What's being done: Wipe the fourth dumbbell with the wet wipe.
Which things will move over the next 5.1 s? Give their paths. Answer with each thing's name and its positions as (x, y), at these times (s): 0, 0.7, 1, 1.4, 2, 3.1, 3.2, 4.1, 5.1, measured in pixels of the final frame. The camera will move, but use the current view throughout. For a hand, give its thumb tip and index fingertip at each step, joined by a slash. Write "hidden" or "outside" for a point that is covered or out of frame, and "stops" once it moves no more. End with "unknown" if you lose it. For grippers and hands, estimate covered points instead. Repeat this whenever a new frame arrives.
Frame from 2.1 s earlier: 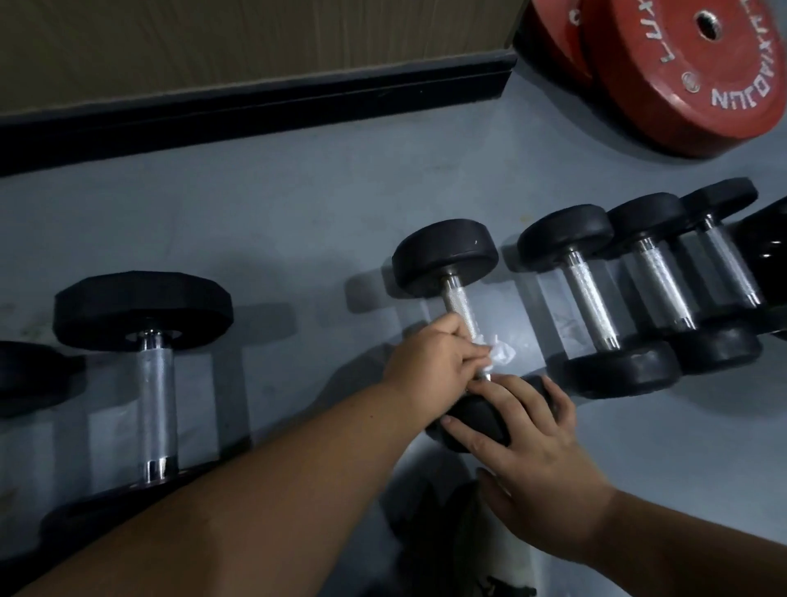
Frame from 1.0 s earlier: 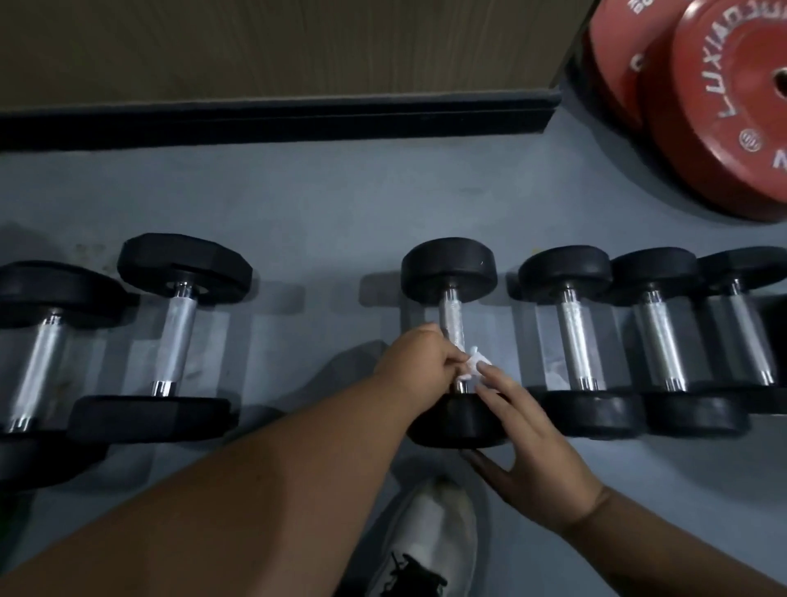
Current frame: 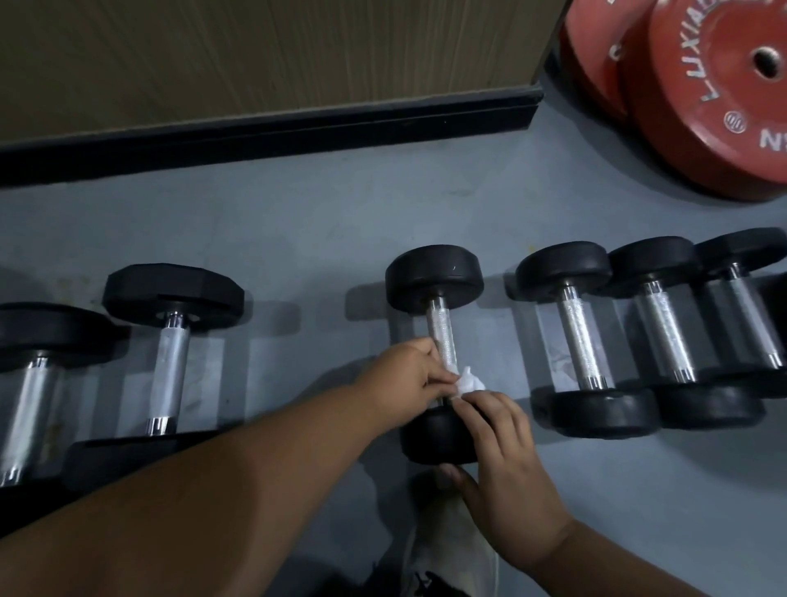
white wet wipe: (467, 383) (459, 332) (454, 355) (452, 377) (438, 335) (423, 326) (425, 351) (422, 325) (419, 385)
round black dumbbell with chrome handle: (443, 351) (442, 353) (435, 351) (429, 351) (422, 353) (405, 353) (404, 352) (404, 354) (395, 355)
left hand: (456, 386)/(456, 372) (453, 335)/(456, 329) (447, 363)/(445, 356) (445, 379)/(447, 372) (436, 341)/(432, 333) (419, 334)/(421, 326) (419, 354)/(420, 345) (413, 331)/(416, 322) (412, 390)/(414, 375)
right hand: (446, 464)/(456, 401) (447, 460)/(454, 402) (434, 465)/(437, 406) (429, 465)/(430, 402) (420, 463)/(415, 406) (403, 466)/(385, 410) (399, 462)/(387, 409) (400, 464)/(381, 413) (440, 466)/(426, 405)

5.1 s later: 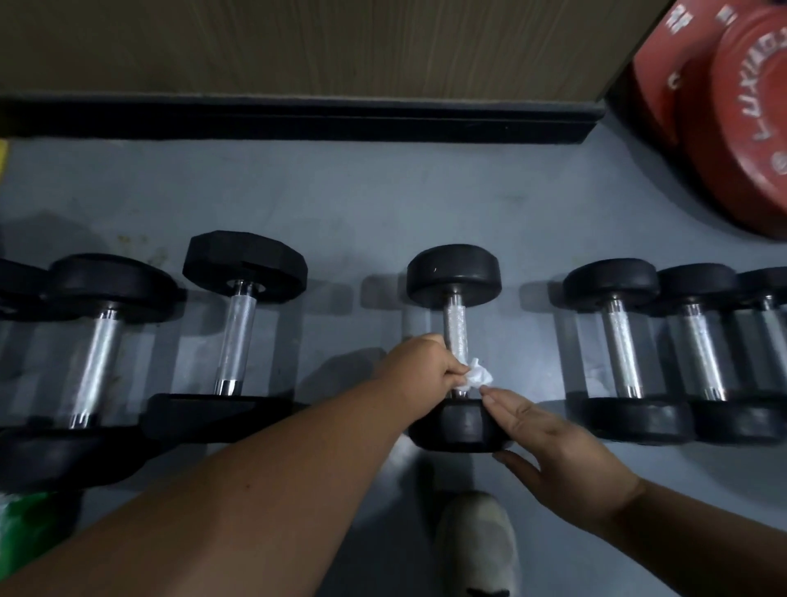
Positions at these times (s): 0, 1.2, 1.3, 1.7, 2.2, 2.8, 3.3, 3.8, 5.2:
white wet wipe: (476, 375) (461, 323) (461, 358) (459, 347) (451, 335) (444, 360) (425, 373) (420, 346) (400, 356)
round black dumbbell with chrome handle: (457, 345) (446, 345) (445, 342) (440, 343) (433, 344) (429, 344) (426, 343) (432, 347) (413, 348)
left hand: (470, 379)/(471, 365) (451, 336)/(450, 327) (450, 362)/(450, 350) (449, 350)/(453, 343) (441, 344)/(444, 333) (426, 354)/(438, 350) (410, 367)/(421, 351) (408, 385)/(388, 379) (414, 451)/(438, 426)
right hand: (496, 452)/(488, 394) (466, 443)/(450, 398) (465, 443)/(450, 398) (457, 448)/(441, 400) (442, 451)/(424, 400) (445, 423)/(431, 386) (431, 377)/(437, 376) (426, 347)/(420, 345) (412, 363)/(402, 349)

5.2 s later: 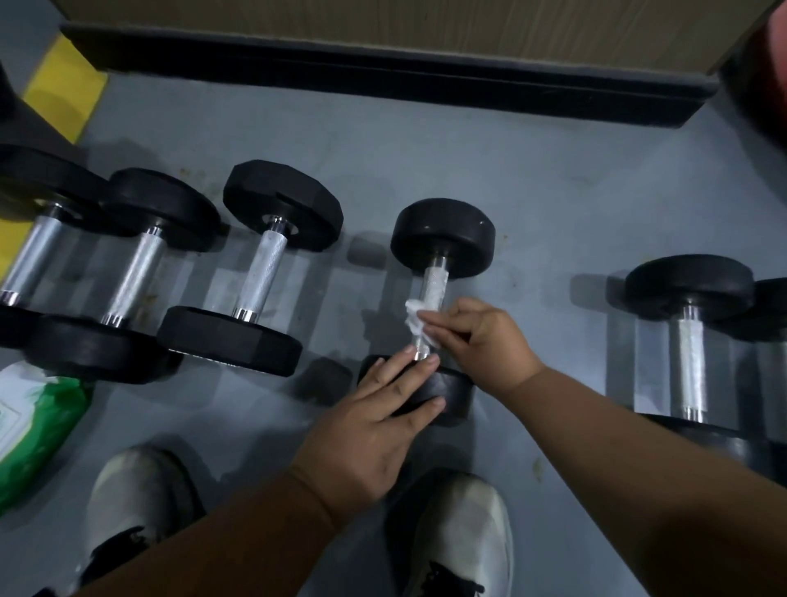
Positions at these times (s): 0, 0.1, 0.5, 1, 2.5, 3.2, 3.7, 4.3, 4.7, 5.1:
white wet wipe: (417, 319) (410, 328) (429, 281) (413, 320) (406, 295) (388, 327) (377, 326) (386, 294) (376, 322) (362, 312)
round black dumbbell with chrome handle: (430, 308) (430, 303) (431, 308) (429, 303) (416, 304) (407, 301) (403, 298) (399, 299) (395, 297) (381, 295)
left hand: (410, 414)/(441, 394) (410, 412)/(441, 392) (410, 413)/(442, 395) (409, 412)/(440, 392) (380, 406)/(405, 383) (365, 398)/(386, 376) (367, 406)/(377, 376) (384, 414)/(387, 373) (378, 398)/(399, 388) (344, 392)/(371, 381)
right hand: (429, 328)/(421, 312) (424, 341)/(416, 327) (441, 282)/(433, 271) (424, 317)/(415, 307) (414, 298)/(408, 287) (398, 319)/(390, 308) (389, 330)/(383, 321) (397, 296)/(391, 284) (389, 321)/(381, 310) (377, 313)/(371, 303)

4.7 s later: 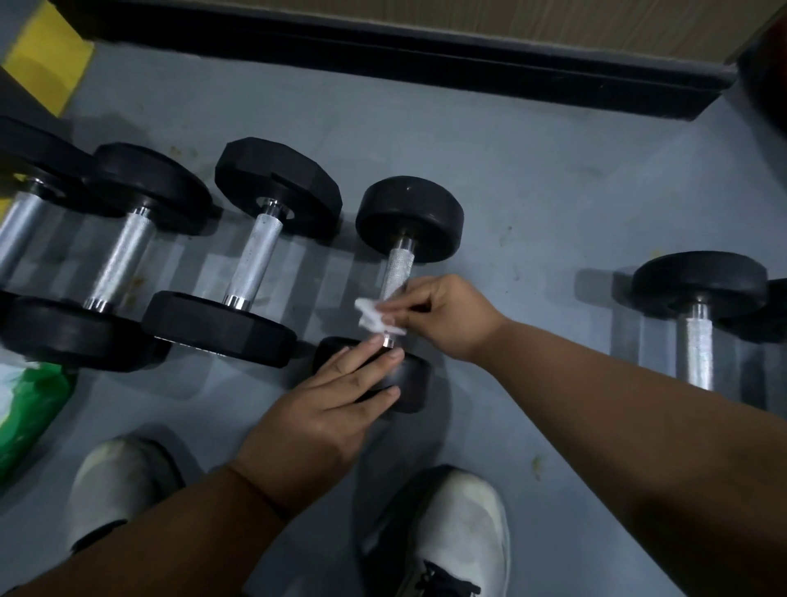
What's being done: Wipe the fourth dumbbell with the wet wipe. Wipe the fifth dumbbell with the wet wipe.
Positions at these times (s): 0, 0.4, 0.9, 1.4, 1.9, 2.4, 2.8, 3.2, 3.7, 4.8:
white wet wipe: (373, 316) (359, 305) (371, 260) (349, 298) (358, 305) (719, 281) hidden hidden outside (688, 393)
round black dumbbell with chrome handle: (393, 291) (380, 289) (378, 290) (371, 287) stops
left hand: (374, 396)/(396, 386) (337, 389)/(367, 378) (340, 395)/(362, 380) (324, 392)/(345, 376) (334, 397)/(352, 369) (432, 449)/(483, 371) outside outside outside (711, 496)/(709, 439)
right hand: (386, 315)/(379, 304) (374, 307)/(368, 296) (380, 259)/(374, 250) (364, 298)/(356, 290) (375, 307)/(369, 299) (767, 284)/(751, 291) unknown

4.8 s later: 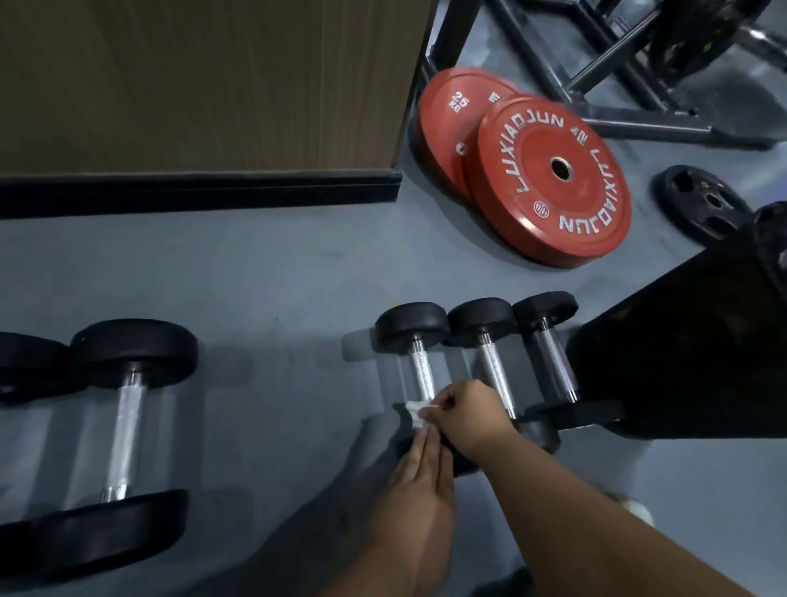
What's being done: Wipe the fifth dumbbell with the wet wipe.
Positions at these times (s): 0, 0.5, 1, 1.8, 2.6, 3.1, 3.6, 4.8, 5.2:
white wet wipe: (418, 412) (422, 404) (415, 372) (403, 349) (415, 389) (408, 372) (390, 393) (376, 414) (378, 395)
smaller round black dumbbell: (424, 380) (420, 383) (420, 387) (416, 388) (414, 387) (408, 387) (387, 391) (376, 393) (389, 392)
left hand: (435, 490)/(436, 442) (432, 492)/(437, 462) (438, 550)/(434, 485) (428, 531)/(427, 483) (417, 506)/(430, 430) (397, 511)/(413, 436) (369, 535)/(405, 480) (348, 506)/(385, 454) (361, 467)/(374, 445)
right hand: (428, 408)/(436, 414) (449, 405)/(446, 413) (430, 373)/(437, 378) (429, 352)/(429, 352) (424, 384)/(435, 391) (415, 375)/(428, 382) (400, 393)/(396, 391) (391, 417)/(377, 411) (390, 398)/(380, 388)

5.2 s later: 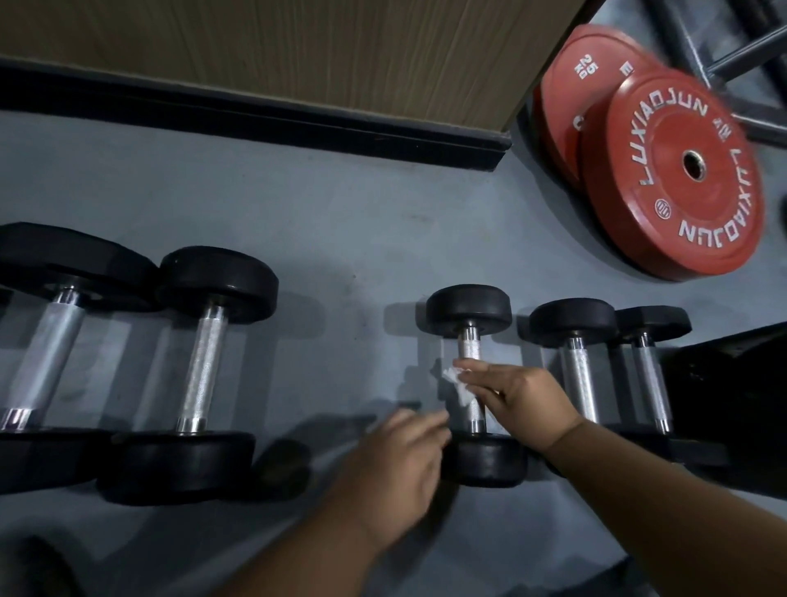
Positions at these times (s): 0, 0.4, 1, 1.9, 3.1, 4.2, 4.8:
white wet wipe: (456, 382) (474, 391) (502, 405) (495, 409) (477, 365) (473, 361) (477, 384)
smaller round black dumbbell: (472, 382) (479, 380) (490, 375) (485, 377) (471, 382) stops
left hand: (441, 458)/(456, 438) (478, 382)/(491, 366) (496, 408)/(494, 404) (481, 405)/(486, 411) (471, 368)/(467, 370) (466, 368)/(464, 369) (471, 388)/(469, 390)
right hand: (469, 388)/(460, 374) (485, 398)/(478, 380) (471, 469)/(499, 424) (454, 467)/(478, 429) (437, 463)/(454, 432) stops

